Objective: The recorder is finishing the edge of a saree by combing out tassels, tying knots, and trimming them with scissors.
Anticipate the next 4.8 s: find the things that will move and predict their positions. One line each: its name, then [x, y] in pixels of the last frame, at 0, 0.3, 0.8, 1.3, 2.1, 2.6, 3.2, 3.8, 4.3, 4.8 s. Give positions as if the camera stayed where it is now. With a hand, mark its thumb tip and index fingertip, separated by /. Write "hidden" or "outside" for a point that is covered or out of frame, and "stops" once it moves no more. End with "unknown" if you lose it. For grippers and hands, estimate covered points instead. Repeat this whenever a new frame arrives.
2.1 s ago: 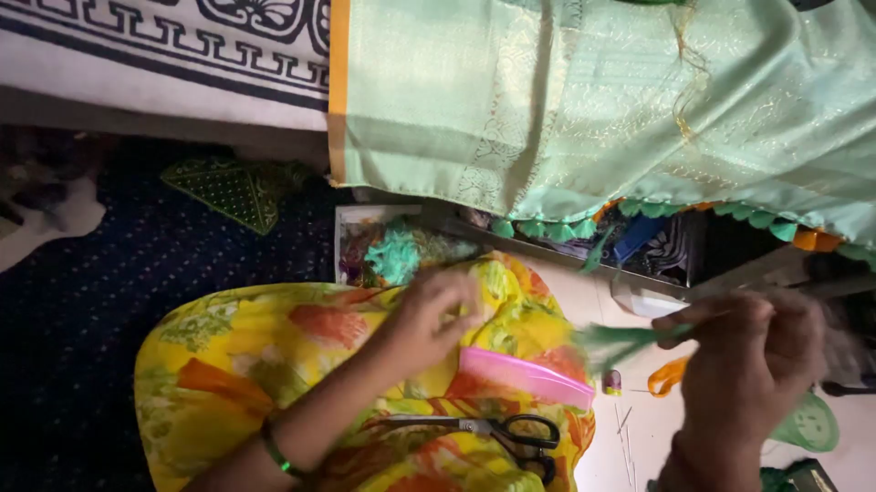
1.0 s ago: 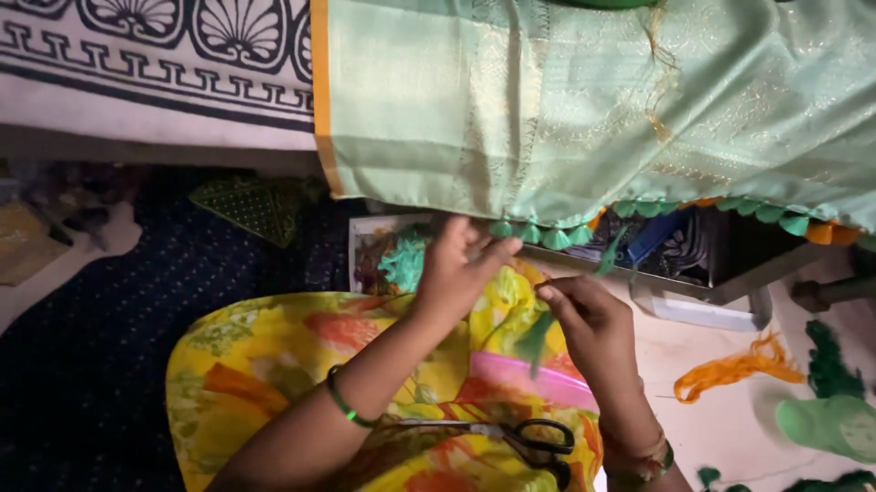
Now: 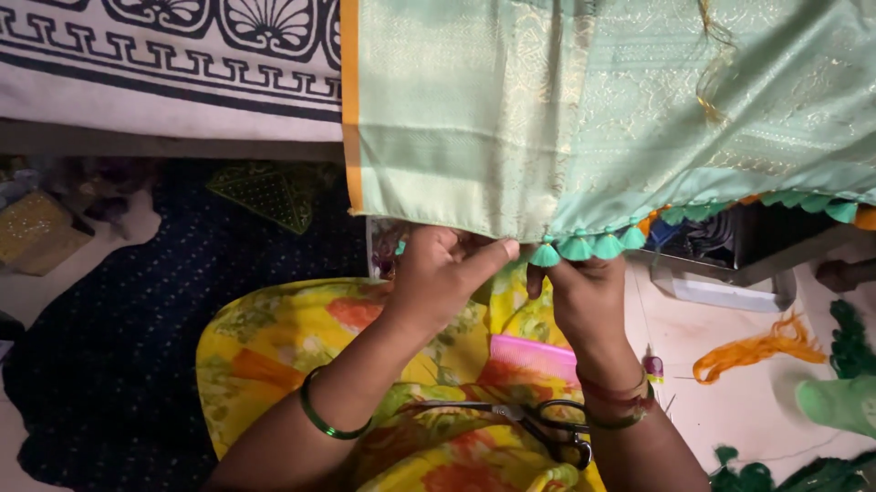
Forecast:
mint green saree with orange border: [616, 109] [619, 111] [626, 116] [626, 115] [634, 119] [639, 121] [638, 124] stops
green silk thread bundle: [495, 280] [483, 277] [486, 280] [481, 286] [484, 284] [483, 285] [485, 290] [485, 298] [486, 295] [479, 296]
left hand: [509, 247]/[512, 237] [482, 251]/[448, 275] [484, 242]/[487, 237] [491, 245]/[494, 240] [486, 244]/[490, 238] [483, 241]/[483, 217] [488, 250]/[491, 244] [489, 258]/[497, 246] [485, 251]/[493, 235] [499, 224]/[500, 198]
right hand: [543, 251]/[543, 252] [535, 249]/[529, 249] [515, 251]/[512, 249] [508, 248]/[508, 243] [511, 263]/[506, 253] [505, 258]/[499, 245] [511, 254]/[511, 244] [510, 261]/[514, 244] [520, 261]/[519, 243] [507, 273]/[493, 258]

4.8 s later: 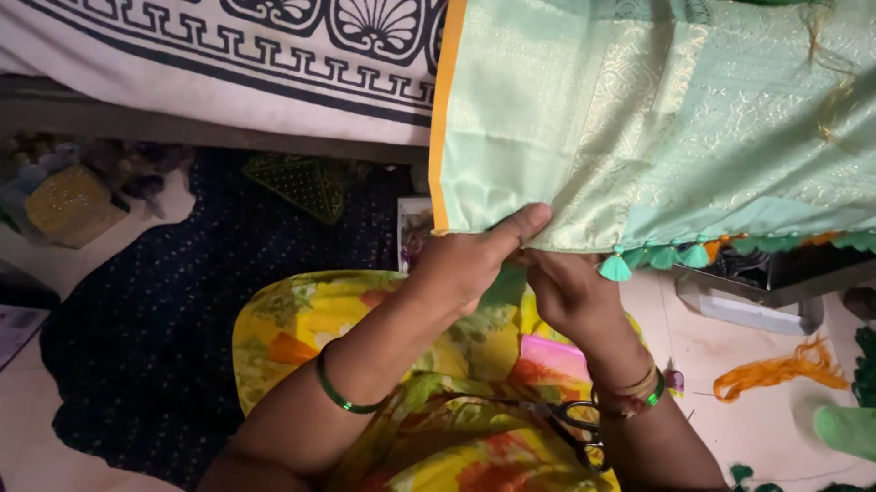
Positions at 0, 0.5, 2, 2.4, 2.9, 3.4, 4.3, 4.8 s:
mint green saree with orange border: [684, 123] [674, 107] [682, 93] [686, 111] [673, 108] [630, 164] [608, 174] [660, 129]
green silk thread bundle: [508, 284] [495, 288] [562, 193] [577, 236] [509, 231] [524, 234] [513, 229] [507, 226]
pink plastic comb: [567, 358] [567, 358] [567, 358] [567, 358] [567, 358] [567, 358] [634, 245] [629, 270]
long steel needle: hidden hidden [730, 126] [584, 246] [489, 324] hidden hidden hidden
left hand: [538, 213]/[538, 187] [522, 222]/[535, 248] [517, 201]/[529, 189] [501, 241]/[520, 214] [511, 228]/[530, 236] [522, 217]/[522, 196] [516, 188]/[510, 194] [520, 178]/[532, 186]
right hand: [538, 264]/[527, 247] [539, 242]/[535, 235] [715, 112]/[751, 130] [740, 199]/[755, 199] [555, 220]/[516, 232] [531, 249]/[536, 244] [598, 266]/[577, 221] [571, 278]/[537, 274]

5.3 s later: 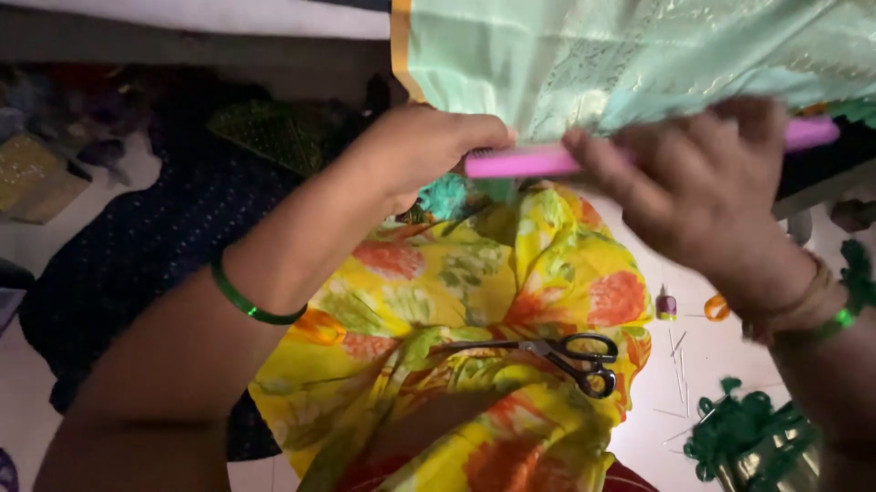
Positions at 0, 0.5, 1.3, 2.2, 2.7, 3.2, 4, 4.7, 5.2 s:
mint green saree with orange border: [637, 57] [605, 85] [643, 50] [703, 26] [695, 30] [691, 39] [617, 41] [617, 38] [634, 27]
green silk thread bundle: [500, 189] [496, 170] [495, 178] [491, 190] [515, 201] [513, 200] [486, 192] [490, 203] [490, 206]
pink plastic comb: [650, 148] [611, 184] [612, 209] [474, 289] stops
left hand: [506, 135]/[514, 150] [510, 134]/[518, 136] [502, 134]/[511, 139] [493, 184]/[484, 159] [503, 179]/[507, 169] [509, 172]/[515, 178] [470, 156]/[488, 167] [484, 169]/[501, 179] [496, 169]/[506, 175]
right hand: [583, 177]/[569, 135] [582, 194]/[548, 180] [586, 222]/[550, 202] [511, 186]/[491, 214] [655, 204]/[663, 185] [611, 219]/[605, 209] [846, 263]/[808, 271] [516, 267]/[507, 196] [544, 248]/[537, 234]

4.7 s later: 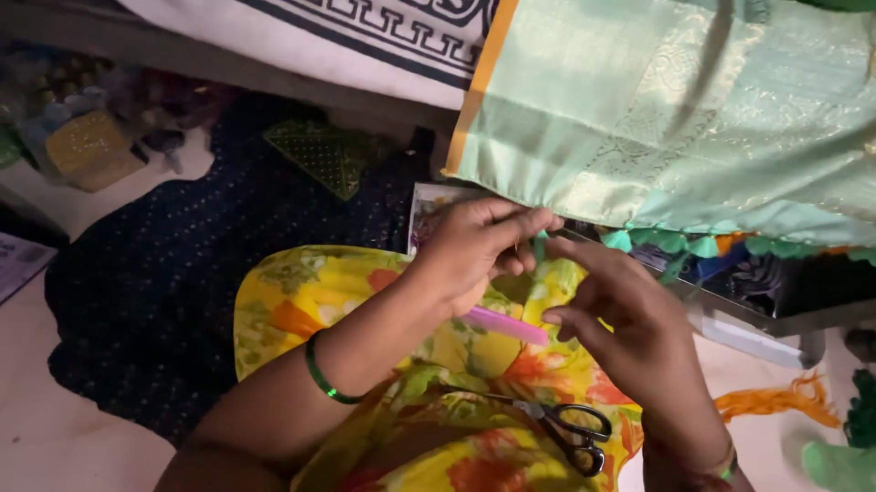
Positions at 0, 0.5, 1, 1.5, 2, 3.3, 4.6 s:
mint green saree with orange border: [691, 120] [711, 115] [730, 101] [715, 96] [723, 110] [609, 106] [715, 91]
green silk thread bundle: [538, 247] [539, 251] [506, 249] [498, 226] [510, 252] [484, 215] [533, 225]
left hand: [539, 216]/[552, 227] [553, 218]/[559, 225] [530, 227]/[535, 228] [521, 216]/[519, 199] [525, 227]/[529, 215] [526, 220]/[521, 210] [500, 157]/[511, 188]
right hand: [555, 314]/[560, 246] [589, 303]/[585, 288] [517, 214]/[504, 192] [526, 176]/[497, 170] [581, 239]/[570, 213] [566, 255]/[539, 231] [554, 195]/[552, 203]

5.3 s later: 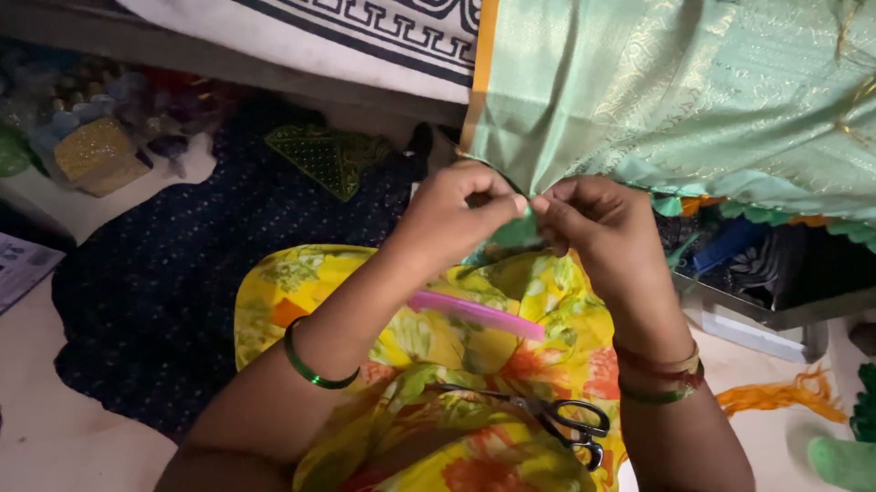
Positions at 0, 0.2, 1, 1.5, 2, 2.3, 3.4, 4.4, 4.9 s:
thin gold tying thread: [521, 201] [515, 192] [524, 200] hidden hidden hidden hidden [535, 215] [527, 214]
left hand: [525, 205]/[511, 207] [507, 189]/[492, 191] [515, 210]/[508, 209] [520, 224]/[527, 217] [516, 218]/[507, 219] [511, 223]/[510, 215] [522, 230]/[540, 198] [517, 211]/[508, 206] [521, 233]/[530, 187]
right hand: [543, 203]/[542, 207] [539, 203]/[539, 208] [536, 205]/[541, 212] [559, 232]/[547, 219] [536, 219]/[523, 192] [547, 225]/[539, 205] [545, 244]/[551, 234] [570, 242]/[548, 219] [546, 234]/[546, 220]

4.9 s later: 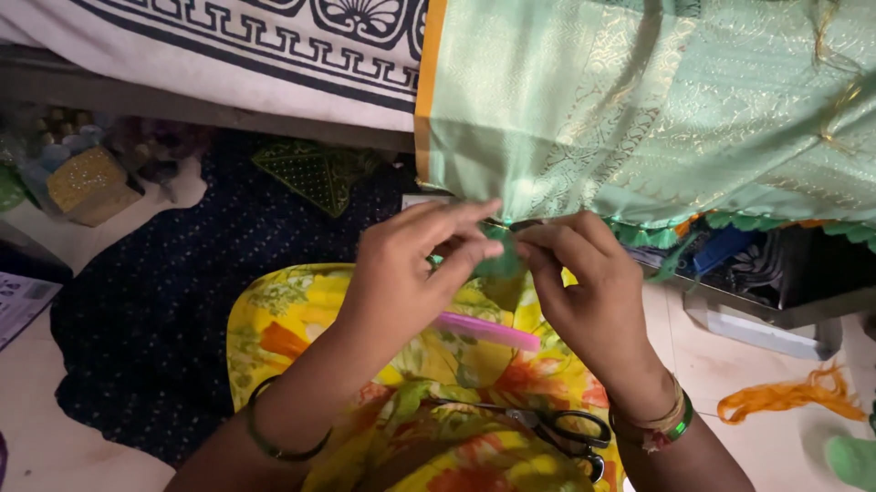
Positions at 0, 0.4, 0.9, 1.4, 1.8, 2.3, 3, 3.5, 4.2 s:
mint green saree with orange border: [671, 112] [677, 109] [674, 108] [679, 107] [671, 104] [683, 108] [674, 101] [688, 101] [671, 106]
green silk thread bundle: [498, 253] [497, 246] [499, 248] [490, 246] [501, 252] [501, 256] [496, 265] [522, 259] [491, 249]
thin gold tying thread: [504, 228] [501, 222] [506, 231] [500, 223] hidden hidden [525, 247] [535, 239] [513, 243]
left hand: [495, 251]/[500, 204] [472, 222]/[485, 204] [479, 240]/[485, 224] [476, 204]/[467, 207] [502, 221]/[502, 222] [504, 227]/[497, 225] [508, 237]/[499, 232] [528, 250]/[520, 242] [471, 239]/[461, 241]
right hand: [524, 248]/[522, 234] [529, 246]/[526, 234] [524, 252]/[525, 239] [550, 258]/[516, 234] [524, 254]/[523, 239] [531, 226]/[539, 178] [535, 233]/[535, 220] [551, 248]/[551, 244] [535, 254]/[540, 255]

